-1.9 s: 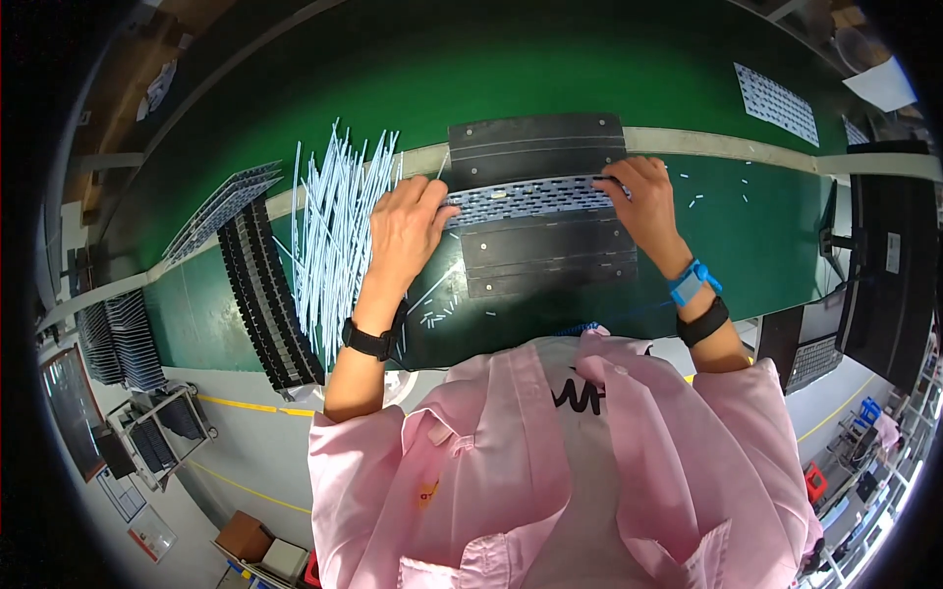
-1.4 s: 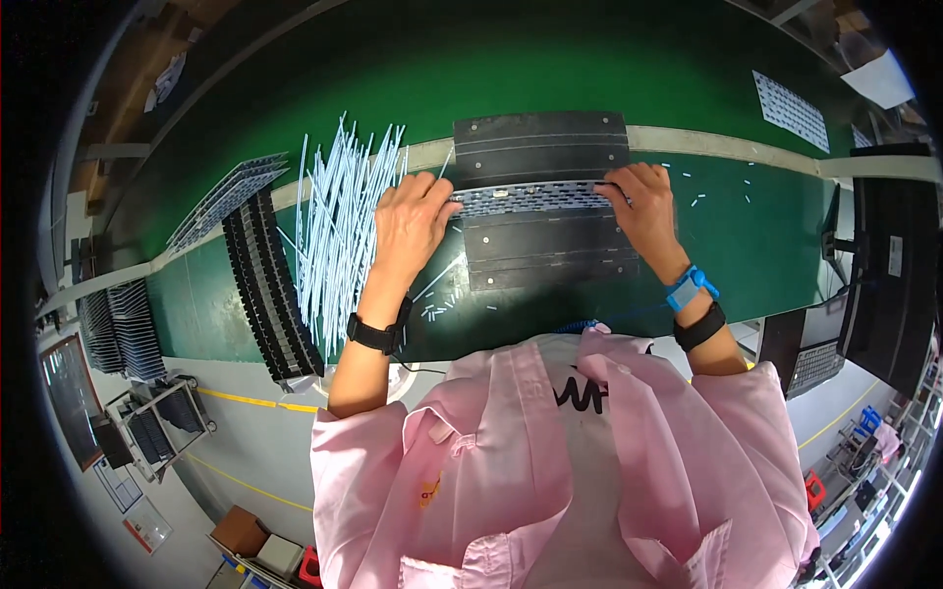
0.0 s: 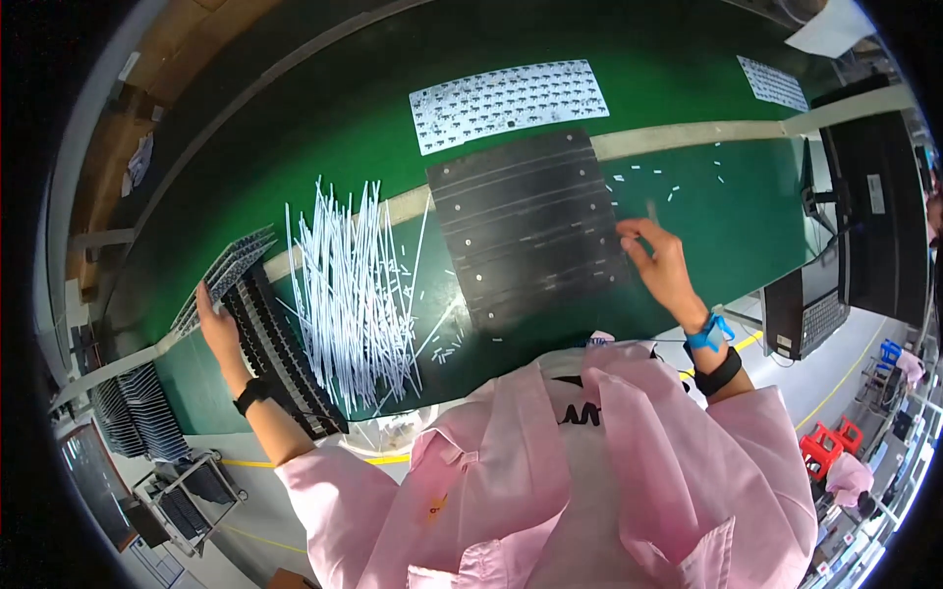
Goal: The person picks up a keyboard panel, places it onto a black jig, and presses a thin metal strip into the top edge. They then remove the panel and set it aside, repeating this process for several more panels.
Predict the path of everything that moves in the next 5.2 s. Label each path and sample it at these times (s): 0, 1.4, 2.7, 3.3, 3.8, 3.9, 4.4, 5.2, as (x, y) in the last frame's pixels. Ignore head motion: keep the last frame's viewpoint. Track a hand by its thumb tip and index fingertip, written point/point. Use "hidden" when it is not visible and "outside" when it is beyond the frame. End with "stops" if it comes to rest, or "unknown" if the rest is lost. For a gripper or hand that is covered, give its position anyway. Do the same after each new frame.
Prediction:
white keyboard panel: (228, 280) (540, 204) (517, 207) (578, 114) (480, 228) (477, 229) (488, 220) (495, 222)
left hand: (220, 307)/(204, 280) (485, 213)/(479, 205) (454, 229)/(445, 211) (440, 238)/(437, 231) (331, 331)/(313, 324) (360, 278)/(337, 251) (426, 228)/(419, 216) (428, 238)/(419, 230)
right hand: (628, 243)/(622, 226) (581, 190)/(591, 184) (585, 199)/(594, 182) (659, 147)/(675, 127) (542, 191)/(553, 176) (540, 192)/(551, 179) (549, 190)/(564, 180) (555, 198)/(566, 192)

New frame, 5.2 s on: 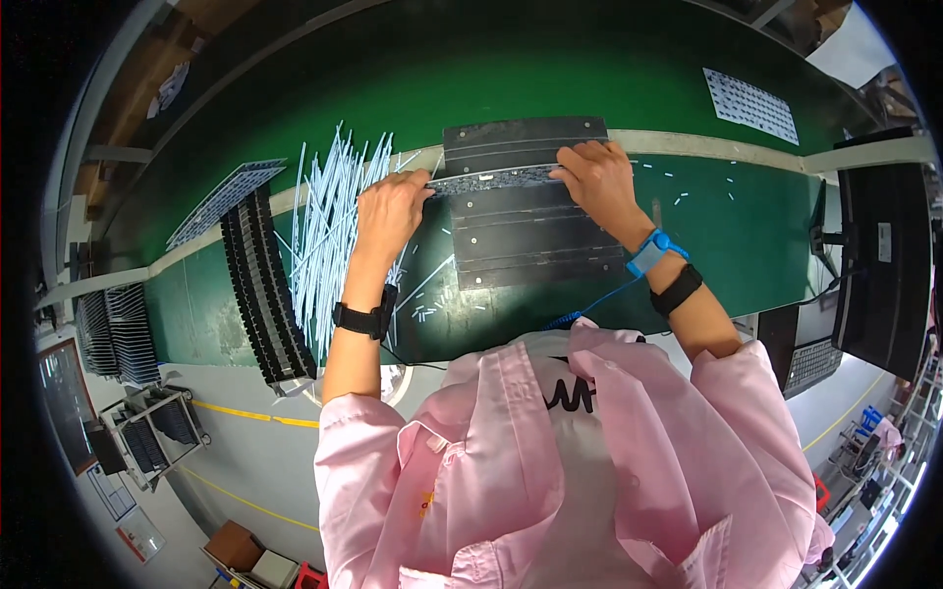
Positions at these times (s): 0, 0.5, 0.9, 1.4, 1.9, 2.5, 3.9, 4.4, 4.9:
white keyboard panel: (494, 180) (492, 179) (491, 181) (492, 171) (509, 101) (432, 109) (486, 152) (484, 150) (471, 174)
left hand: (428, 191)/(421, 182) (429, 186)/(424, 178) (430, 190)/(426, 180) (433, 181)/(425, 168) (385, 83)/(374, 70) (467, 173)/(478, 184) (439, 153)/(433, 140) (434, 156)/(429, 149) (420, 183)/(412, 177)
right hand: (558, 173)/(569, 168) (555, 168)/(571, 166) (555, 174)/(570, 174) (553, 160)/(568, 155) (554, 90)/(563, 71) (512, 114)/(529, 118) (545, 132)/(557, 127) (541, 141)/(555, 138) (532, 169)/(546, 165)

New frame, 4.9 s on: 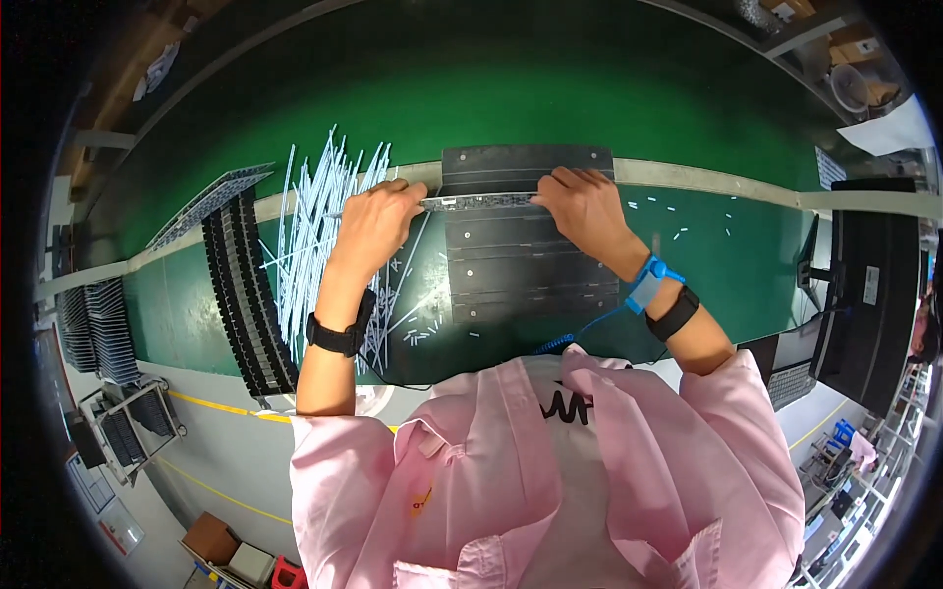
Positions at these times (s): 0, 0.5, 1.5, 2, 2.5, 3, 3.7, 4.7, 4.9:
white keyboard panel: (474, 202) (470, 195) (467, 170) (471, 173) (470, 210) (471, 209) (465, 170) (576, 83) (576, 83)
left hand: (419, 207)/(411, 200) (413, 198)/(414, 180) (427, 161)/(420, 146) (412, 169)/(405, 147) (408, 212)/(394, 207) (408, 228)/(399, 222) (412, 157)/(405, 135) (182, 225)/(179, 213) (177, 214)/(177, 202)
right hand: (538, 200)/(553, 198) (531, 187)/(545, 182) (519, 142)/(537, 133) (559, 172)/(567, 156) (552, 212)/(560, 213) (558, 200)/(568, 199) (541, 147)/(539, 124) (715, 166)/(711, 151) (728, 231)/(726, 211)

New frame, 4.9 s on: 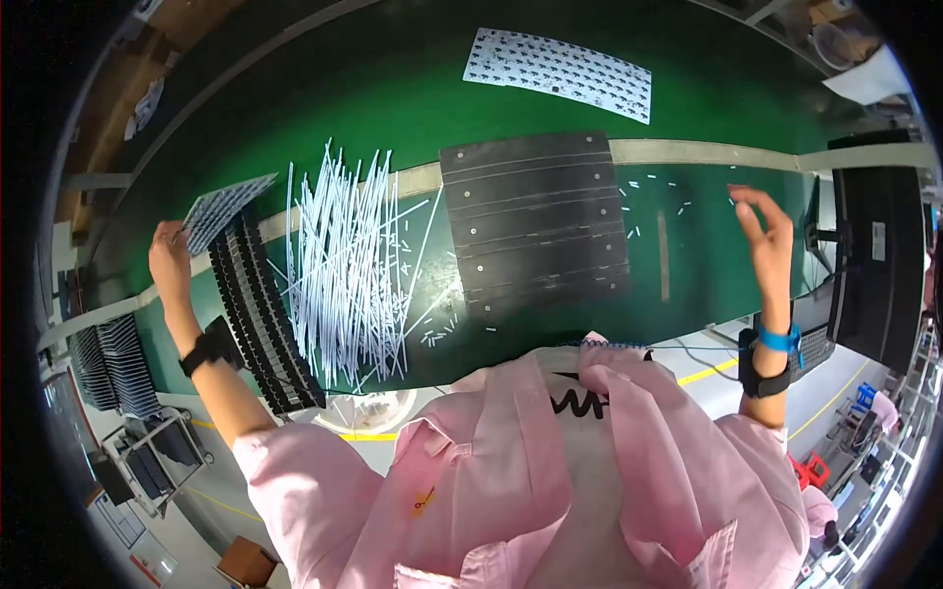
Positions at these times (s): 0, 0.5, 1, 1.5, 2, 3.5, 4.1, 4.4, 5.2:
white keyboard panel: (224, 211) (680, 236) (722, 265) (682, 247) (719, 229) (577, 262) (686, 339) (673, 322) (532, 236)
left hand: (189, 230)/(188, 219) (535, 228)/(555, 188) (399, 267)/(384, 238) (384, 357)/(359, 337) (401, 374)/(376, 358) (478, 220)/(487, 176) (670, 294)/(666, 281) (637, 292)/(635, 275) (496, 228)/(484, 216)
right hand: (735, 204)/(731, 185) (768, 277)/(770, 247) (795, 276)/(789, 261) (750, 246)/(742, 228) (786, 236)/(778, 216) (643, 253)/(632, 231) (698, 331)/(719, 320) (671, 298)/(679, 291) (563, 205)/(562, 195)

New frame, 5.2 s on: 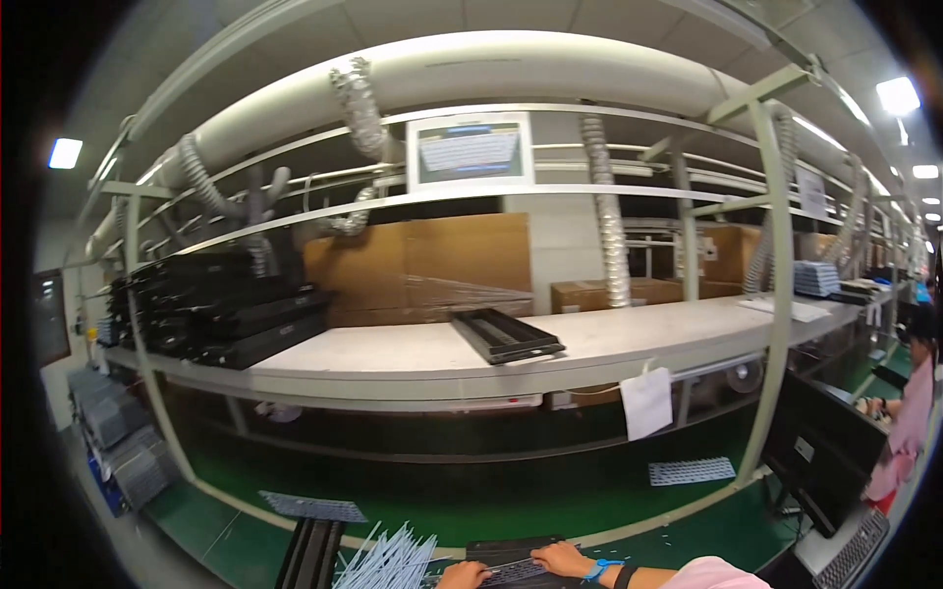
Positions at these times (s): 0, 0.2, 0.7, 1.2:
right hand: (535, 564)/(536, 560) (542, 573)/(543, 570) (555, 569)/(556, 567) (564, 572)/(563, 568)

